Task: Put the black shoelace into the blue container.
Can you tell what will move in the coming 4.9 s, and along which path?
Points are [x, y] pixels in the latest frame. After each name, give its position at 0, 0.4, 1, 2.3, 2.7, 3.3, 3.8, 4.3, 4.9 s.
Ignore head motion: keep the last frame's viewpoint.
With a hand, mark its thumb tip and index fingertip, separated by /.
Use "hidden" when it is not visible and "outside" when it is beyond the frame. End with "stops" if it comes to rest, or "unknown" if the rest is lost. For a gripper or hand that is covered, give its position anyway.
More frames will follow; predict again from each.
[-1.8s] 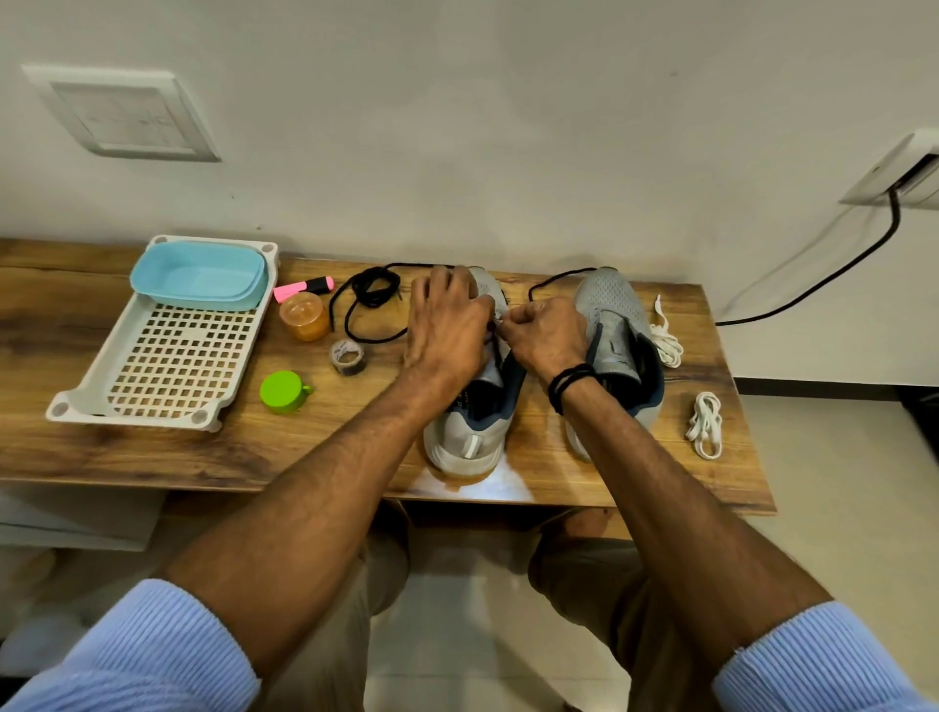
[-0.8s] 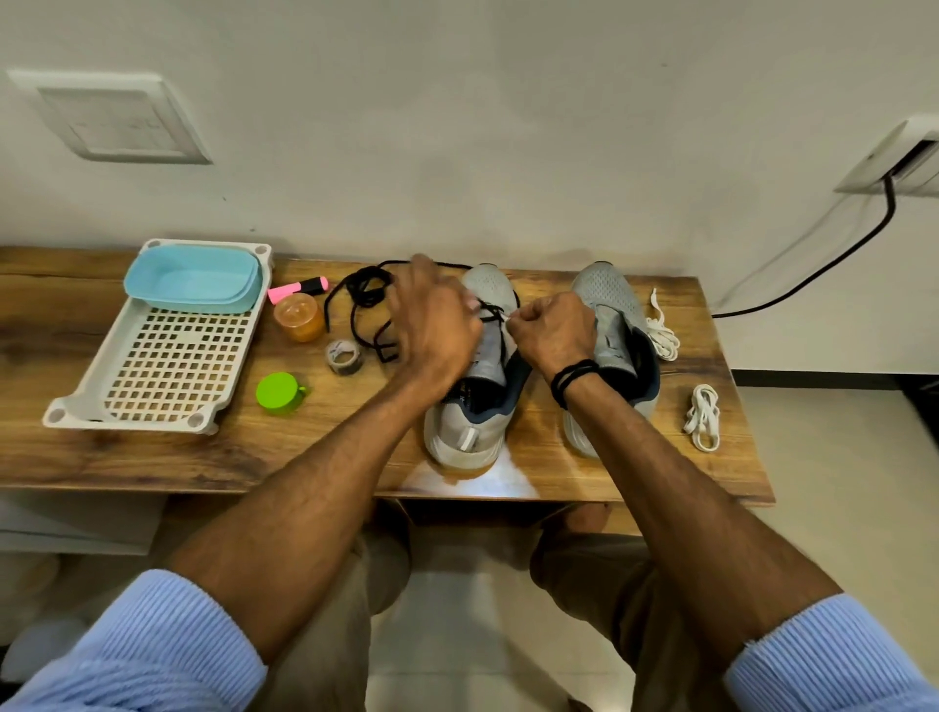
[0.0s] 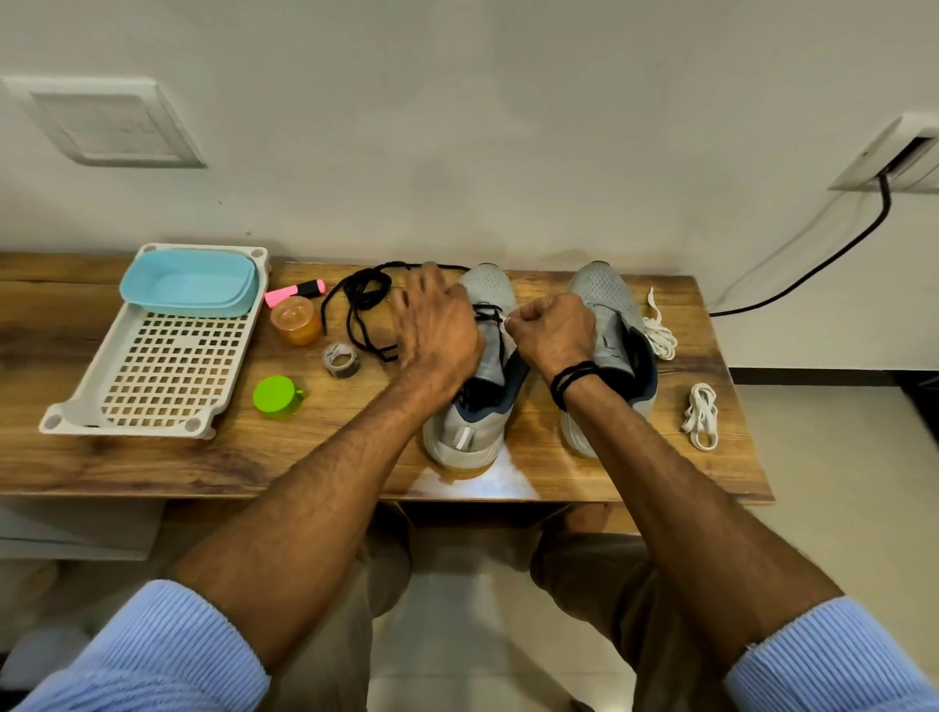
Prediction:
black shoelace: [484, 313] [485, 322] [488, 302] [466, 315] [468, 311] [468, 313] [459, 311] [463, 310] [470, 317]
left hand: [467, 320]/[446, 308] [476, 324]/[472, 296] [474, 330]/[473, 326] [392, 278]/[395, 259] [468, 316]/[456, 317] [456, 319]/[449, 321] [412, 252]/[408, 265] [417, 282]/[435, 290] [464, 342]/[460, 334]
right hand: [510, 314]/[510, 317] [492, 324]/[502, 336] [489, 329]/[499, 326] [504, 326]/[503, 328] [480, 313]/[479, 304] [478, 326]/[484, 307] [472, 325]/[477, 316] [471, 327]/[479, 317] [469, 325]/[469, 322]

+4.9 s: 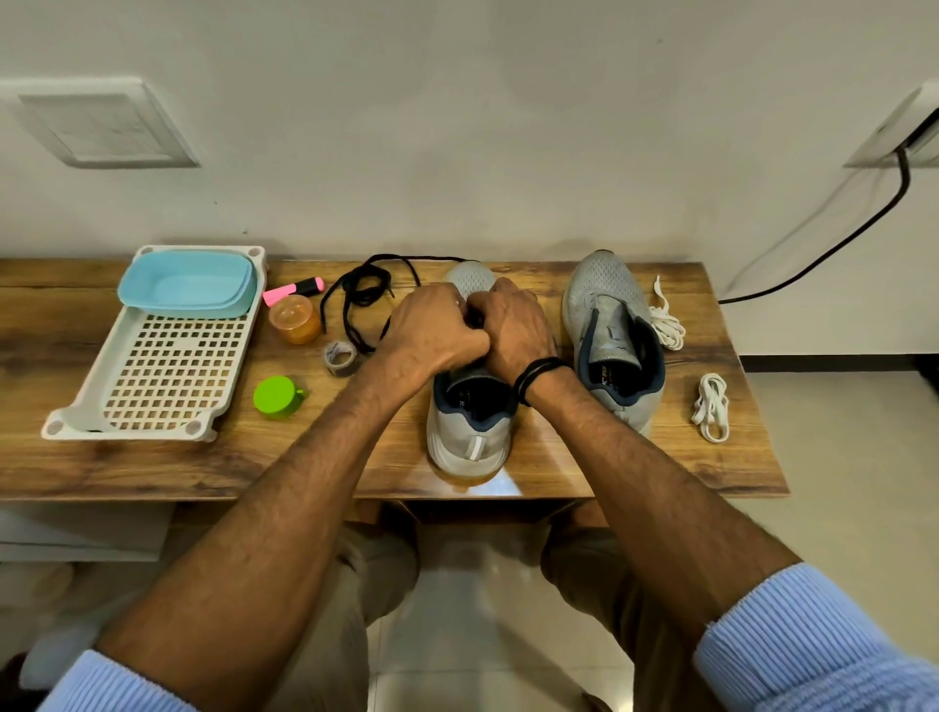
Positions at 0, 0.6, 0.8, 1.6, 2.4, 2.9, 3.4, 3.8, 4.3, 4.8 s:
gray sneaker: [472, 374] [470, 369] [465, 372] [472, 375] [457, 384] [463, 381] [460, 379] [460, 376] [452, 379] [452, 382]
black shoelace: [471, 311] [466, 304] [466, 305] [475, 306] [464, 314] [458, 313] [470, 294] [460, 309] [452, 313] [443, 322]
left hand: [465, 337]/[461, 329] [443, 322]/[448, 307] [442, 322]/[449, 307] [445, 319]/[455, 308] [424, 323]/[439, 324] [430, 321]/[431, 329] [434, 320]/[436, 324] [422, 322]/[426, 336] [437, 337]/[417, 331] [436, 329]/[425, 321]
right hand: [470, 319]/[470, 316] [496, 296]/[492, 319] [501, 297]/[497, 295] [526, 285]/[541, 256] [535, 276]/[534, 244] [504, 296]/[511, 286] [469, 331]/[469, 310] [493, 304]/[508, 298] [469, 292]/[474, 279] [453, 324]/[452, 319]

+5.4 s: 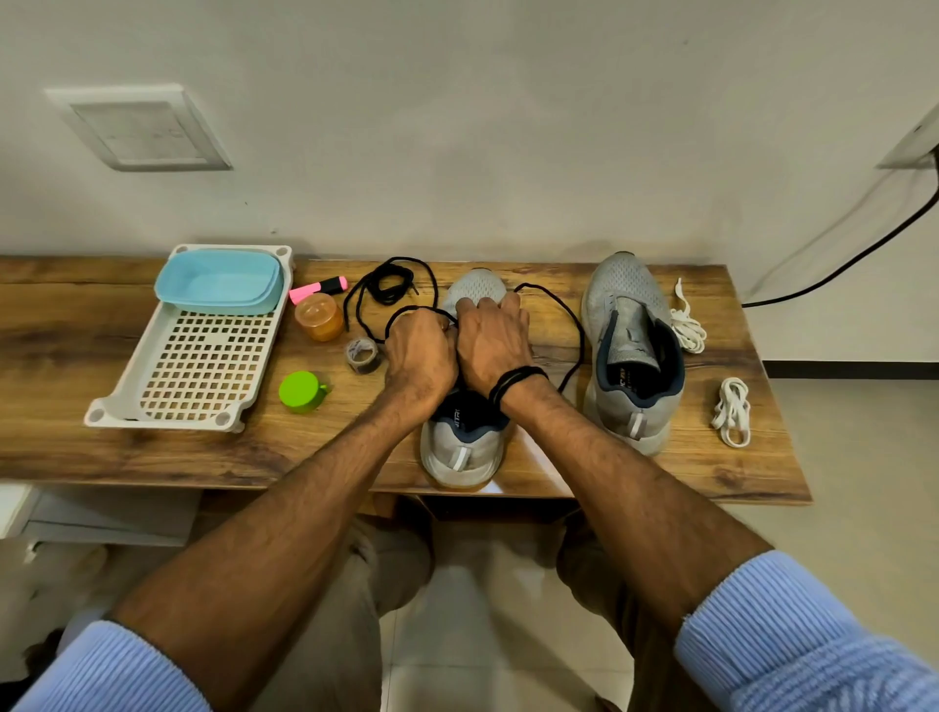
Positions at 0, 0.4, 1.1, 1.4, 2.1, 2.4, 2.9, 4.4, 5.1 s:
gray sneaker: [467, 383] [470, 380] [469, 380] [470, 381] [473, 382] [467, 381] [467, 382] [488, 389] [497, 396]
black shoelace: [452, 319] [476, 318] [477, 318] [469, 321] [466, 318] [463, 349] [458, 328] [444, 300] [481, 322]
left hand: [447, 328]/[446, 354] [450, 329]/[447, 352] [459, 304]/[437, 310] [468, 338]/[441, 338] [470, 331]/[451, 338] [461, 337]/[453, 344] [456, 346]/[452, 322] [456, 351]/[456, 338] [469, 357]/[466, 336]
right hand: [463, 320]/[466, 316] [512, 269]/[511, 250] [491, 310]/[490, 308] [477, 317]/[482, 316] [470, 319]/[471, 311] [470, 314]/[460, 310] [479, 302]/[487, 298] [464, 312]/[464, 300] [510, 287]/[507, 290]

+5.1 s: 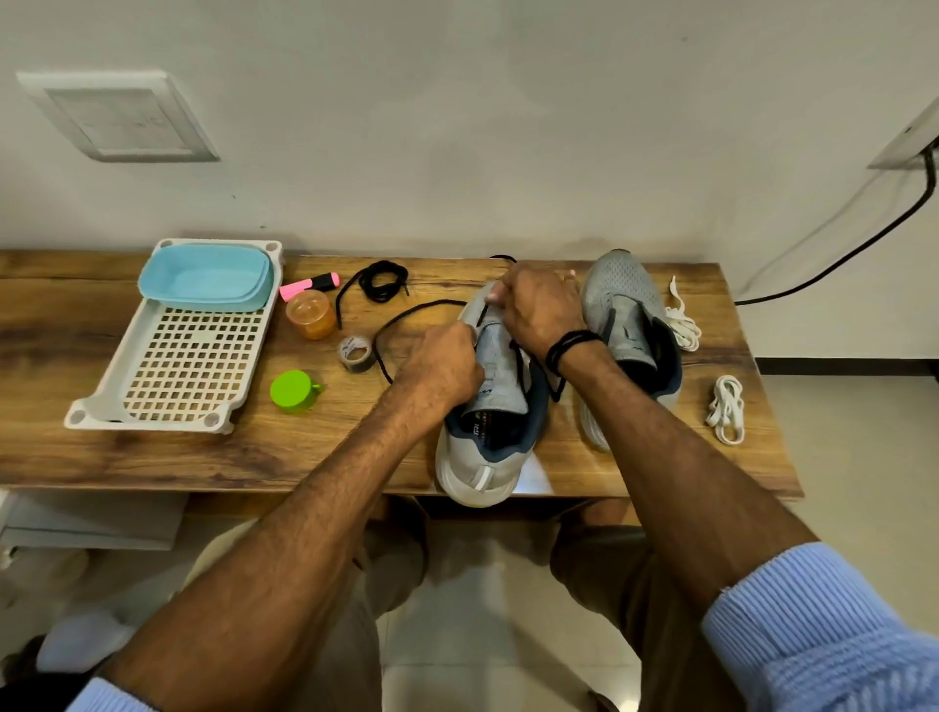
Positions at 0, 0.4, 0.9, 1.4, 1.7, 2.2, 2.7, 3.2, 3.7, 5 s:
gray sneaker: [494, 395] [489, 385] [495, 386] [485, 395] [487, 401] [487, 392] [493, 397] [482, 414] [488, 409] [471, 408]
black shoelace: [478, 320] [479, 320] [484, 325] [488, 300] [517, 355] [488, 299] [497, 302] [490, 315] [515, 268] [530, 271]
left hand: [467, 355]/[464, 334] [461, 351]/[465, 329] [467, 345]/[465, 327] [460, 357]/[459, 340] [461, 360]/[465, 334] [453, 354]/[461, 325] [461, 358]/[466, 331] [461, 370]/[466, 352] [462, 360]/[463, 346] [463, 339]/[452, 354]
right hand: [508, 284]/[505, 287] [485, 288]/[484, 260] [488, 302]/[507, 295] [493, 281]/[494, 257] [473, 316]/[487, 311] [507, 259]/[510, 247] [532, 263]/[547, 255] [478, 315]/[474, 293] [488, 328]/[489, 329] [499, 308]/[498, 308]

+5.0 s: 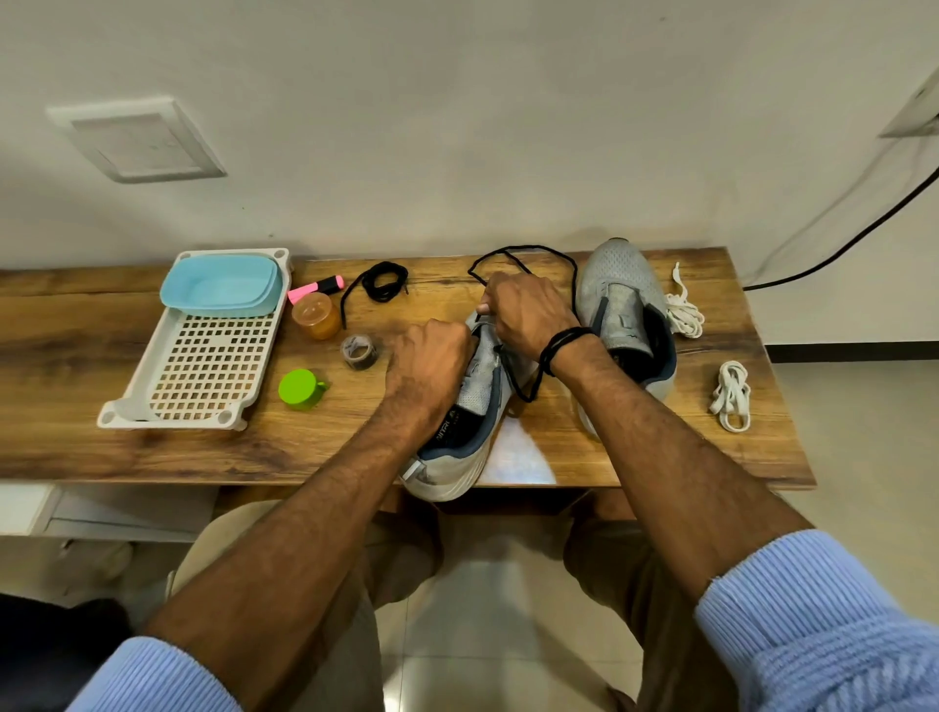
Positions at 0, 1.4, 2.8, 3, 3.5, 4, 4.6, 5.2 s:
gray sneaker: [467, 401] [478, 398] [493, 397] stops
black shoelace: [521, 264] [512, 301] [489, 296] [489, 296] [488, 296] [493, 297] [475, 292] [474, 251]
left hand: [455, 334]/[446, 349] [504, 322]/[499, 319] [481, 322]/[486, 327] [483, 317]/[485, 324] [482, 319]/[488, 323] [490, 320]/[490, 321] [469, 316]/[474, 322] [443, 277]/[438, 283]
right hand: [491, 302]/[491, 302] [498, 332]/[500, 335] [502, 338]/[500, 322] [497, 335]/[501, 328] [490, 350]/[501, 335] [499, 332]/[506, 330] [503, 335]/[495, 325] [505, 340]/[495, 335]

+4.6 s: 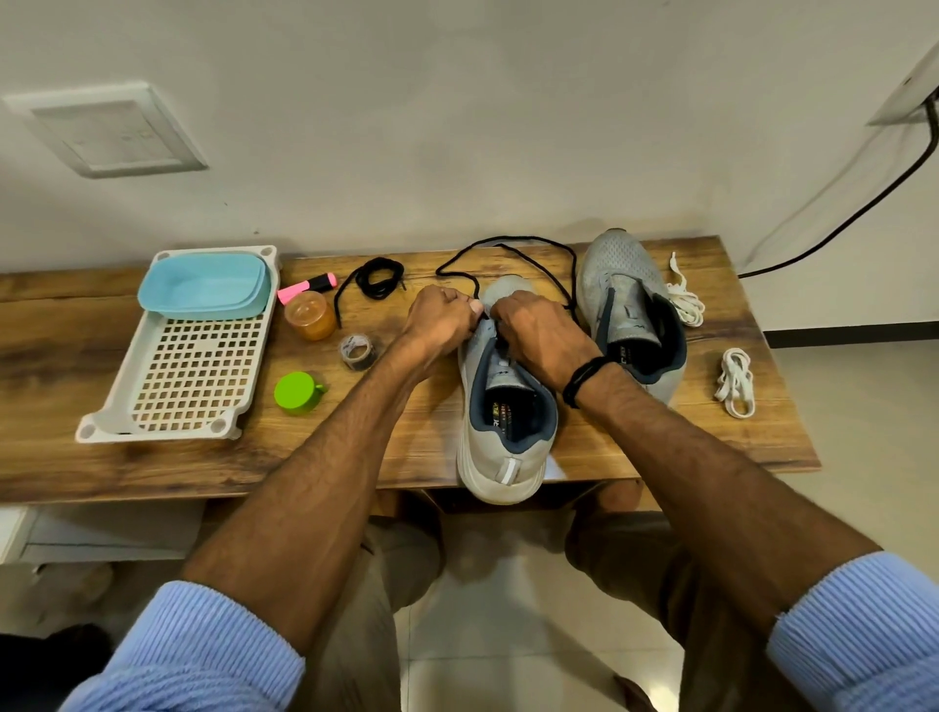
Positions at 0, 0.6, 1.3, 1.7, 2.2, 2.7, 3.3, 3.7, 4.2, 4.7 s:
black shoelace: [477, 286] [477, 244] [526, 336] [529, 291] [525, 282] [510, 310] [517, 302] [522, 294] [547, 273] [512, 270]
left hand: [471, 310]/[477, 317] [446, 271]/[439, 278] [515, 333]/[508, 311] [476, 332]/[489, 299] [503, 319]/[506, 301] [409, 254]/[407, 271] [507, 329]/[497, 302] [515, 344]/[501, 290] [515, 361]/[497, 298] [520, 358]/[496, 294]
right hand: [508, 329]/[499, 319] [510, 334]/[500, 329] [535, 323]/[527, 320] [578, 260]/[559, 256] [554, 265]/[547, 243] [551, 269]/[560, 260] [531, 280]/[536, 268] [502, 296]/[534, 308] [614, 208]/[616, 220] [507, 301]/[512, 300]

